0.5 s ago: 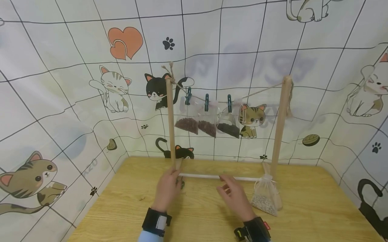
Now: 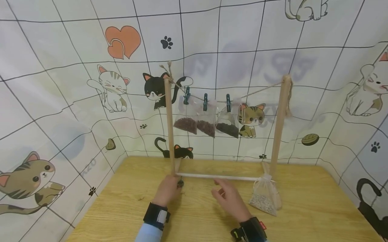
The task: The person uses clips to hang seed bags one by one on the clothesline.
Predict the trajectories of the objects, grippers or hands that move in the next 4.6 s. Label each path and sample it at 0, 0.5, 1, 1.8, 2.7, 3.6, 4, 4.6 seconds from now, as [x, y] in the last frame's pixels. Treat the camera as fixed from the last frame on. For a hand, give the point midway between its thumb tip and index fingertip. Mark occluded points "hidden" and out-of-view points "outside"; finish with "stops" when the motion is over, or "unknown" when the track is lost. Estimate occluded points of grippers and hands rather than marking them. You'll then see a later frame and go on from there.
dark green clip: [180, 184] [181, 188] [185, 193] [205, 186] [212, 187] [209, 185] [210, 186] [216, 191]
left hand: [183, 185] [181, 188] [183, 192] [203, 185] [213, 186] [210, 184] [212, 186] [217, 190]
right hand: [214, 185] [208, 191] [208, 191] [214, 186] [218, 186] [272, 179] [270, 183] [267, 184]

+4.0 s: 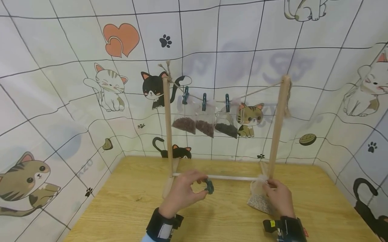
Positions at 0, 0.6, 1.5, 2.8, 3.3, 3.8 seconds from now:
dark green clip: [209, 186] [215, 191] [237, 129] [255, 94] [256, 94] [253, 100]
translucent bag of pale seeds: [258, 198] [260, 197] [263, 155] [261, 117] [259, 117] [251, 123]
left hand: [211, 186] [217, 191] [238, 126] [256, 85] [260, 90] [257, 89]
right hand: [268, 183] [265, 183] [270, 142] [269, 98] [267, 98] [269, 103]

